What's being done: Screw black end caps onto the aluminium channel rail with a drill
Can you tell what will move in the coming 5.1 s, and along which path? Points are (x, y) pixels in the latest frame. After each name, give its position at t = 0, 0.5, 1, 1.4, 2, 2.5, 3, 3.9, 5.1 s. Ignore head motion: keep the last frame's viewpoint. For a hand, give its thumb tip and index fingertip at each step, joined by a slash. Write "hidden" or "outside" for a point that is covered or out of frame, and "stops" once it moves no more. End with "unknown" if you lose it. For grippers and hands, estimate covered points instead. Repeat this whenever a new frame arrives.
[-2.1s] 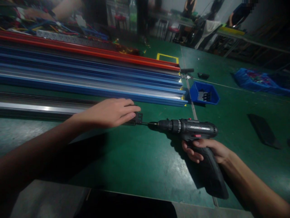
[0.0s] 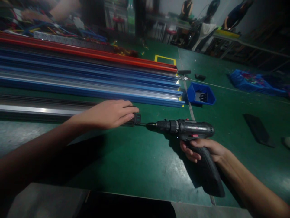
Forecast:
black cordless drill: (193, 134) (193, 134) (193, 133) (193, 133) (193, 133) (193, 133) (193, 133) (194, 131) (191, 126)
left hand: (131, 116)/(138, 112) (131, 116)/(138, 112) (132, 116)/(138, 112) (132, 116)/(138, 112) (132, 116)/(138, 112) (131, 116)/(138, 112) (132, 116)/(138, 112) (131, 126)/(138, 113) (131, 125)/(137, 113)
right hand: (192, 143)/(184, 148) (192, 144)/(185, 148) (192, 144)/(185, 148) (193, 144)/(185, 148) (191, 143)/(184, 148) (192, 144)/(185, 148) (192, 144)/(183, 148) (195, 136)/(182, 143) (193, 138)/(183, 141)

